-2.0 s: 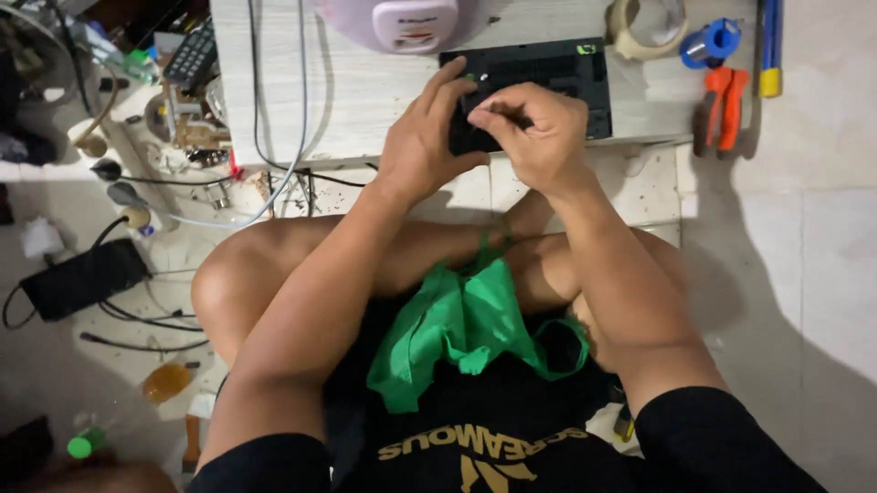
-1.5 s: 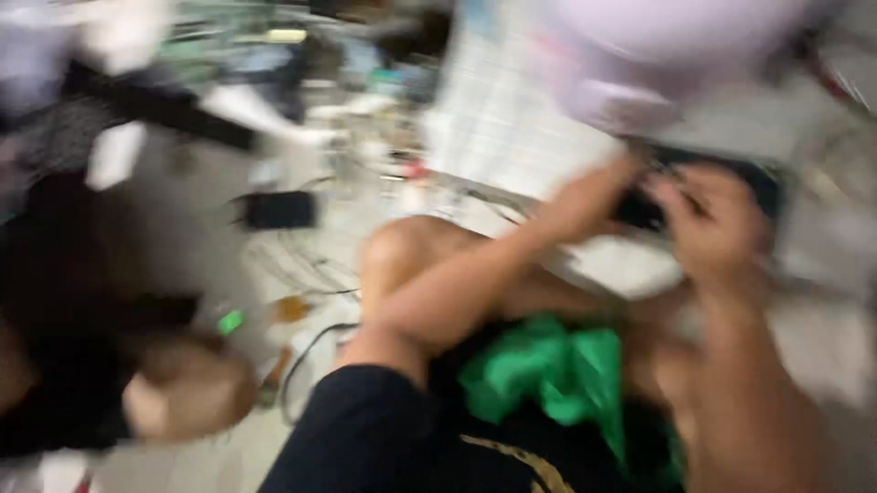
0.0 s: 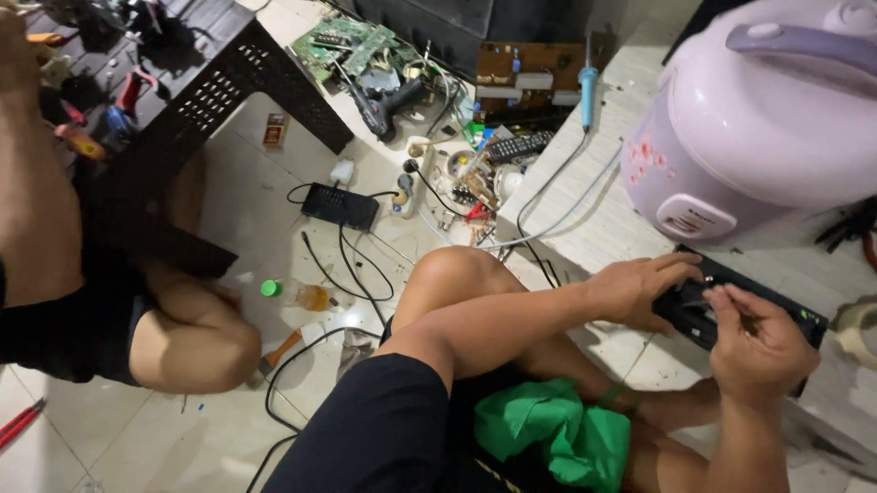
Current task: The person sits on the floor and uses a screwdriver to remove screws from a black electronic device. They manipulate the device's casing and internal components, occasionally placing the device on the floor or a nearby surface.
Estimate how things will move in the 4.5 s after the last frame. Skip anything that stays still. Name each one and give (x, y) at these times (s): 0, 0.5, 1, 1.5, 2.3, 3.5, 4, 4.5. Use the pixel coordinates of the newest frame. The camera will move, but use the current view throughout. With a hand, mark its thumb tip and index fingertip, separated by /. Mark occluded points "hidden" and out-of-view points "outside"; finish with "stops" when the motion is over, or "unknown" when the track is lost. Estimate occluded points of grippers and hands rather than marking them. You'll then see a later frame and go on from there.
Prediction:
screwdriver with metal shaft: (733, 312) (741, 300) (740, 303) (745, 301) (805, 308) outside outside outside
left hand: (672, 336)/(700, 278) (671, 332)/(704, 278) (676, 321)/(697, 272) (679, 309)/(674, 297) (681, 307)/(678, 305) (850, 343)/(844, 334) outside (746, 345)/(799, 306)
right hand: (722, 287)/(731, 289) (736, 289)/(745, 276) (724, 288)/(742, 282) (733, 296)/(744, 283) (807, 306)/(815, 297) outside outside outside

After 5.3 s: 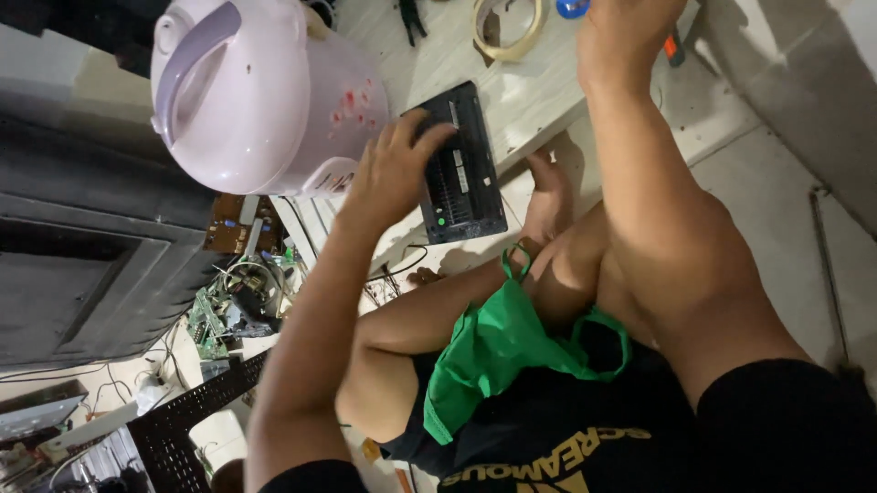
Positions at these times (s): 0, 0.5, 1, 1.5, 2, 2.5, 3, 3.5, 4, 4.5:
black plastic electronic box: (458, 163) (464, 173) (465, 144) (459, 138) (464, 137) stops
screwdriver with metal shaft: hidden hidden hidden (466, 50) (386, 187) (382, 196) stops
left hand: (420, 166)/(445, 128) (433, 218)/(474, 169) (485, 194)/(457, 120) (468, 190)/(409, 144) (431, 220)/(381, 183) (432, 218)/(394, 186) (429, 219)/(391, 189) (398, 202)/(398, 200) (411, 195)/(401, 194) (416, 195)/(409, 190)
right hand: outside (612, 75)/(613, 95) unknown

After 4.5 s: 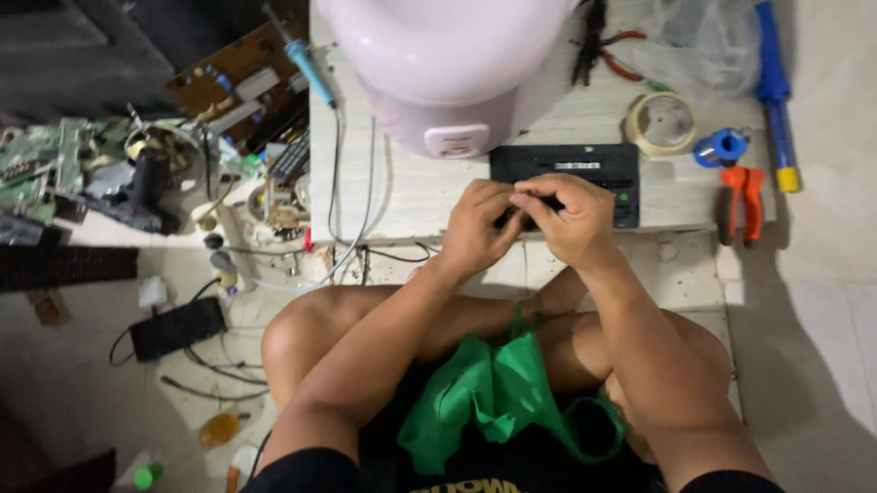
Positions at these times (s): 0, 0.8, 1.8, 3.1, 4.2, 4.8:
screwdriver with metal shaft: (543, 200) (542, 196) (567, 179) (852, 144) (695, 181) (691, 173)
left hand: (522, 208)/(522, 200) (513, 225)/(501, 207) (514, 212)/(511, 210) (683, 121)/(683, 106) (603, 238)/(625, 158) (594, 234)/(616, 152)
right hand: (512, 192)/(519, 189) (519, 186)/(525, 174) (554, 174)/(558, 163) (864, 133)/(876, 129) (691, 180)/(688, 173) (680, 173)/(680, 163)

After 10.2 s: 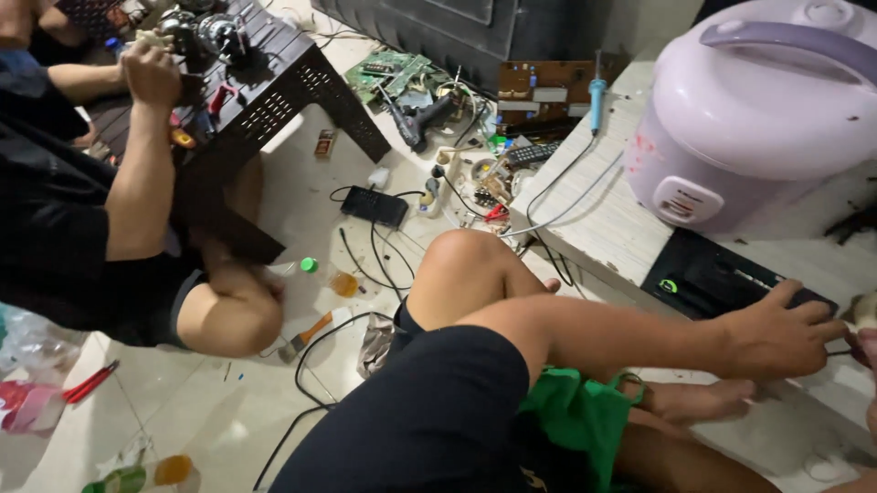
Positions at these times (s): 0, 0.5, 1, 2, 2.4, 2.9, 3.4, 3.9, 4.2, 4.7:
black plastic electronic box: (737, 290) (737, 290) (737, 290) (749, 301) (742, 300) (752, 302) (745, 309) (756, 312) (763, 310) (776, 297)
left hand: (815, 350)/(807, 361) (790, 373)/(817, 371) (863, 346)/outside (724, 322)/(774, 277) (698, 322)/(746, 270) (694, 327)/(768, 266) (714, 322)/(762, 271) (689, 344)/(765, 270) (694, 341)/(763, 269) (739, 355)/(760, 265)

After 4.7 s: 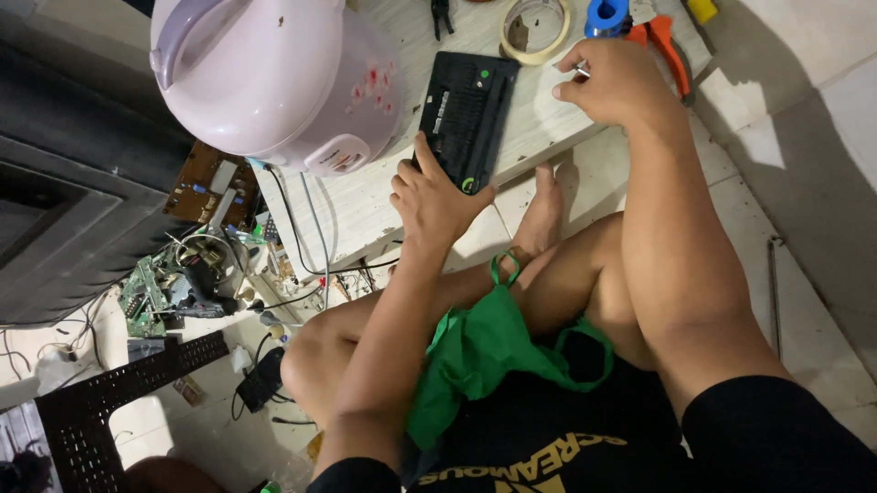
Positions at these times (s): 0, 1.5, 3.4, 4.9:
black plastic electronic box: (463, 123) (485, 71) (441, 140) (441, 140)
screwdriver with metal shaft: (582, 73) (582, 43) hidden (342, 121)
left hand: (493, 188)/(417, 136) (555, 129)/(451, 89) (441, 277)/(440, 258) (459, 273)/(460, 255)
right hand: (557, 90)/(565, 74) (564, 44)/(568, 26) (466, 134)/(492, 78) (312, 130)/(318, 102)

